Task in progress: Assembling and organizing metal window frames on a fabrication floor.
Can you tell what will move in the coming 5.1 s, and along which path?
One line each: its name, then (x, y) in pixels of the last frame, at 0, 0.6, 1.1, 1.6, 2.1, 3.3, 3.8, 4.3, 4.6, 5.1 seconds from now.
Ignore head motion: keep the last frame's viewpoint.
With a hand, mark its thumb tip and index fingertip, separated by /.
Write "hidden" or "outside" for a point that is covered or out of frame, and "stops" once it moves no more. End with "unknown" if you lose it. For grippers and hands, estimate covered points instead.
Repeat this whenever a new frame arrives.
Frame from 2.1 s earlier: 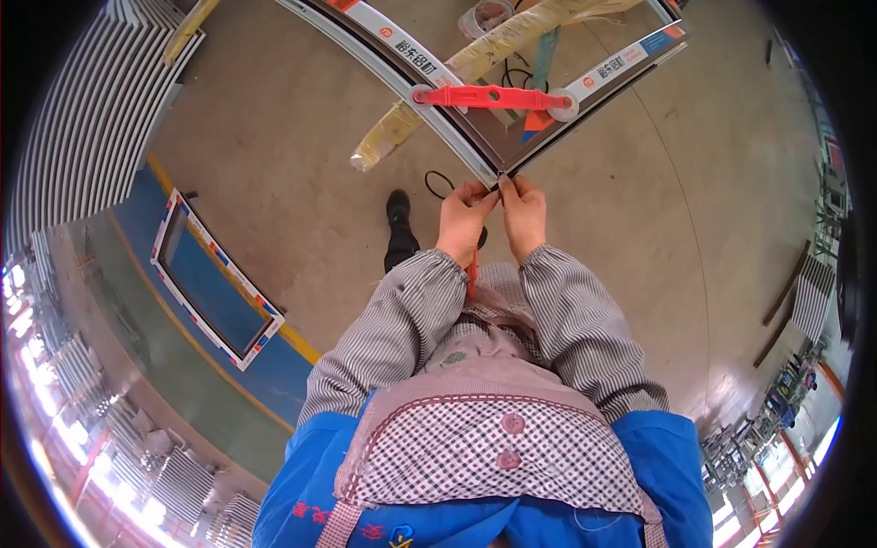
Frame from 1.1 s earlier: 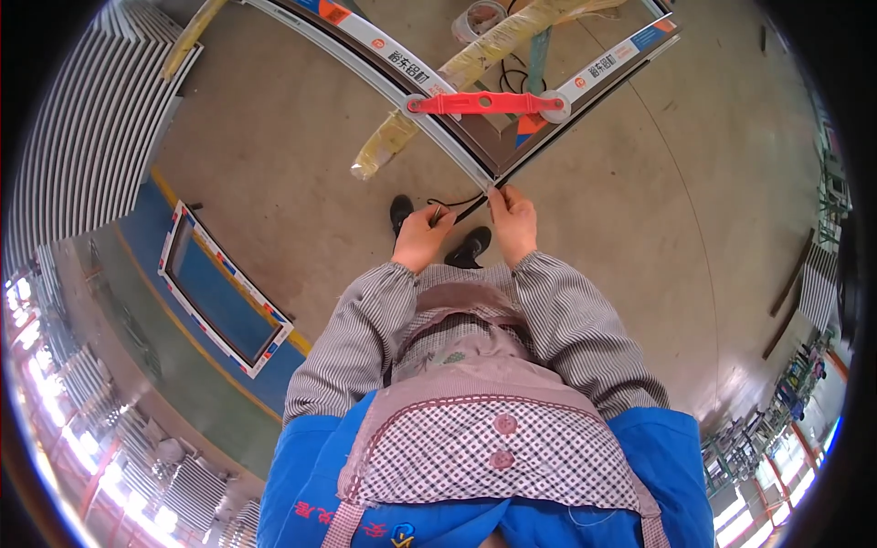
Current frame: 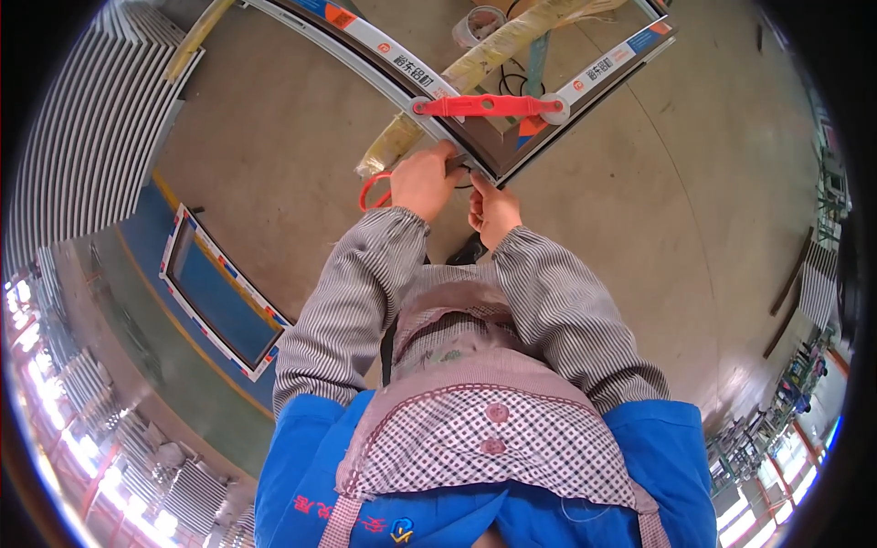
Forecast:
red spline roller tool: (489, 105) (481, 111) (506, 197) (423, 108) (341, 41) (547, 237) (591, 247) (712, 439) (782, 348) hidden
red-handled scissors: (391, 186) hidden hidden (288, 105) (302, 90) (362, 304) (320, 290) (214, 184) (195, 174) (165, 156)
black rubber seal strip: (466, 178) (363, 188) (321, 71) (338, 45) (333, 42) (398, 258) (417, 238) (386, 224) (392, 165) (156, 20)
left hand: (457, 174)/(449, 158) (317, 269)/(322, 267) (299, 95)/(298, 96) (319, 51)/(316, 51) (335, 40)/(321, 41) (341, 237)/(352, 231) (282, 227)/(290, 214) (179, 138)/(184, 120) (183, 128)/(185, 102) (154, 86)/(161, 83)
right hand: (474, 175)/(478, 191) (557, 134)/(517, 97) (534, 224)/(510, 197) (460, 128)/(439, 116) (358, 41)/(351, 36) (532, 235)/(525, 238) (585, 239)/(582, 234) (718, 410)/(718, 408) (781, 339)/(780, 342) unknown

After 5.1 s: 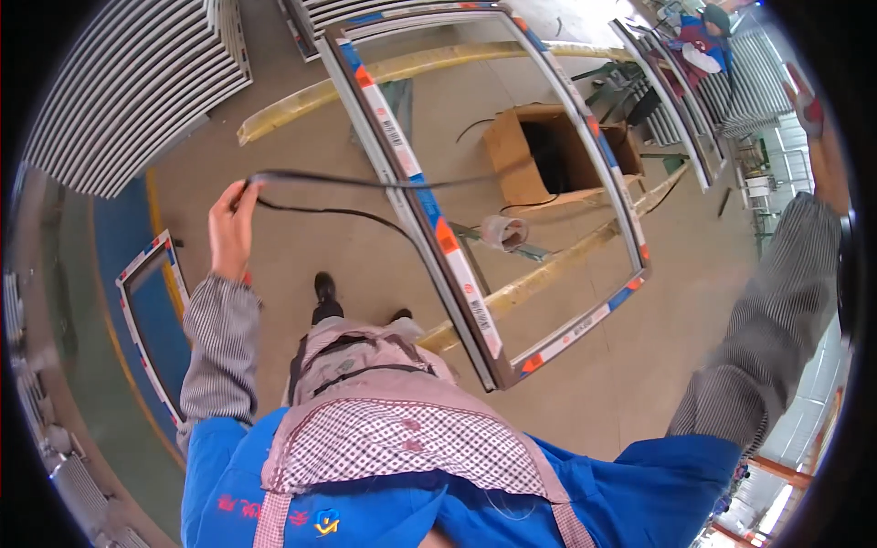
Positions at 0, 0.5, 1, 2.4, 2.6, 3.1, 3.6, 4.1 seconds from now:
red spline roller tool: hidden (457, 301) (445, 277) (373, 149) (390, 177) (329, 70) (321, 46) (427, 267)
red-handled scissors: (247, 278) (294, 136) (320, 108) (293, 20) (290, 22) (287, 36) (297, 45) (254, 95)
black rubber seal strip: (343, 181) (344, 139) (366, 125) (337, 61) (334, 54) (329, 57) (335, 63) (345, 86)
left hand: (253, 186)/(257, 183) (285, 82)/(296, 78) (328, 57)/(332, 56) outside outside outside/(310, 1) (308, 10)/(310, 15) (297, 66)/(308, 71)
right hand: (798, 122)/(798, 104) (467, 316)/(449, 288) (457, 286)/(433, 261) (391, 161)/(375, 140) (399, 179)/(384, 158) (335, 64)/(330, 57) (326, 46)/(322, 41) (441, 295)/(433, 261)

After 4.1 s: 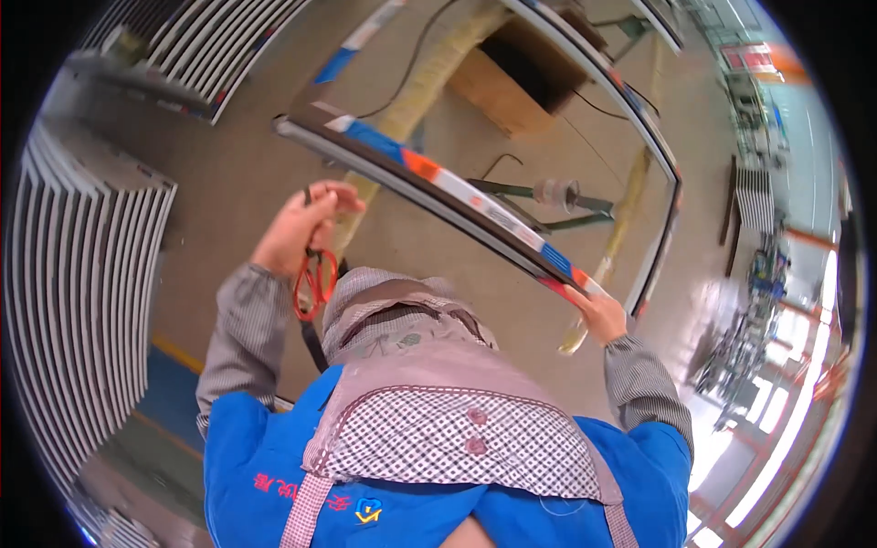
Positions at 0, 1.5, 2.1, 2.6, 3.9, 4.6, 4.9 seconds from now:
red spline roller tool: (563, 292) (511, 262) (460, 130) (442, 96) (431, 100) stops
red-handled scissors: (314, 267) (284, 317) (150, 222) (187, 68) (291, 180) (222, 147) (225, 108)
black rubber seal strip: (370, 158) (370, 158) (370, 158) (370, 158) (274, 153) (274, 155) (276, 160)
left hand: (332, 193)/(348, 189) (277, 238)/(291, 245) (163, 145)/(175, 150) (233, 8)/(239, 16) (267, 143)/(253, 148) (273, 147)/(269, 163) (273, 153)/(267, 161)
right hand: (588, 311)/(570, 290) (494, 259)/(490, 259) (452, 141)/(446, 148) (425, 110)/(443, 118) (300, 158)/(295, 164) (237, 152)/(227, 135) (235, 127)/(222, 95)

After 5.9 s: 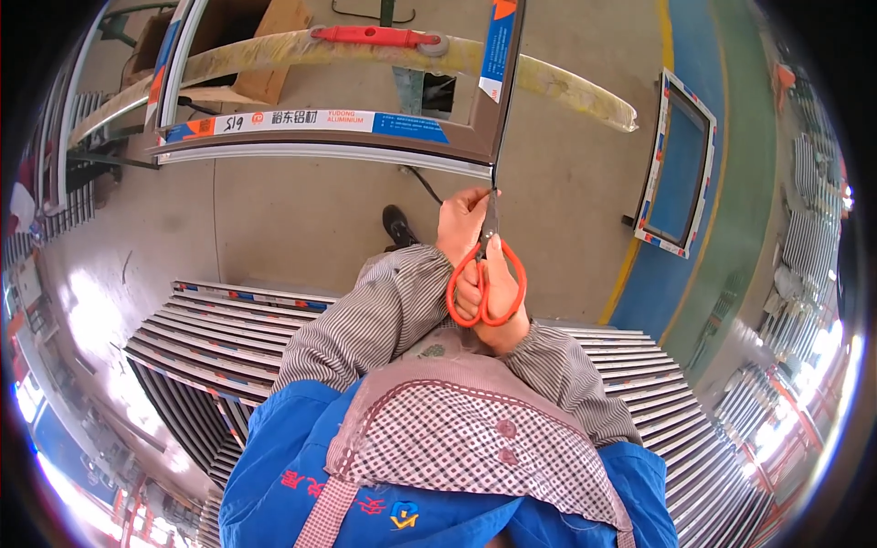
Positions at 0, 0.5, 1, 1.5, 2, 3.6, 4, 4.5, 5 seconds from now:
red-handled scissors: (486, 266) (549, 258) (545, 247) (539, 242) (540, 228) (412, 232) (403, 218) (404, 222) (482, 247)
black rubber seal strip: (493, 189) (490, 181) (487, 179) (485, 175) (484, 176) (478, 173) (474, 163) (475, 174) (477, 174)
left hand: (493, 198)/(496, 200) (492, 193)/(496, 184) (494, 190)/(495, 180) (492, 187)/(493, 178) (488, 189)/(488, 177) (462, 188)/(456, 178) (457, 177)/(457, 160) (457, 180)/(455, 170) (472, 181)/(473, 191)
right hand: (496, 240)/(481, 284) (541, 250)/(552, 283) (530, 237)/(549, 268) (526, 232)/(543, 262) (529, 238)/(545, 231) (490, 176)/(490, 179) (477, 168)/(484, 176) (481, 188)/(482, 191) (500, 165)/(500, 181)

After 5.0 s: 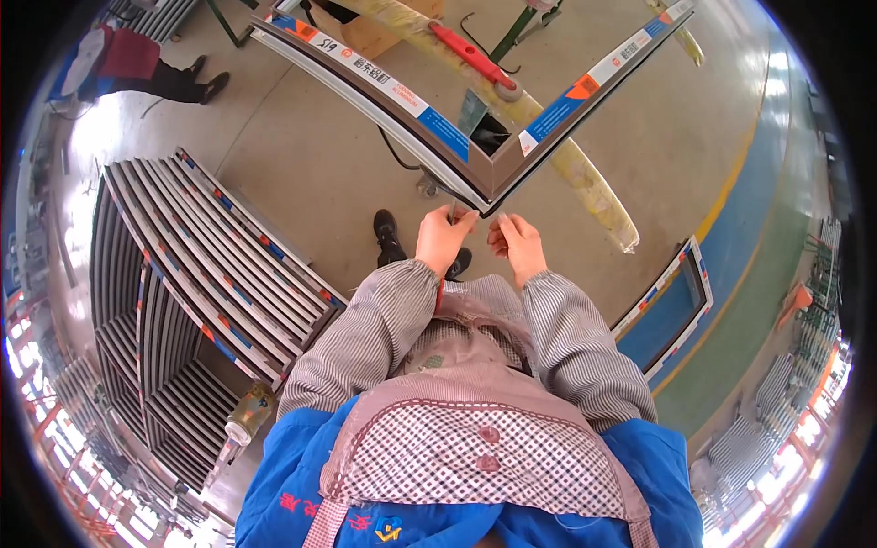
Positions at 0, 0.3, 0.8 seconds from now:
red-handled scissors: (444, 274) (451, 267) (376, 206)
black rubber seal strip: (477, 214) (481, 215) (408, 182)
left hand: (470, 215)/(466, 224) (479, 214)/(473, 219) (333, 161)/(347, 162)
right hand: (500, 215)/(493, 230) (500, 212)/(500, 228) (493, 89)/(486, 52)

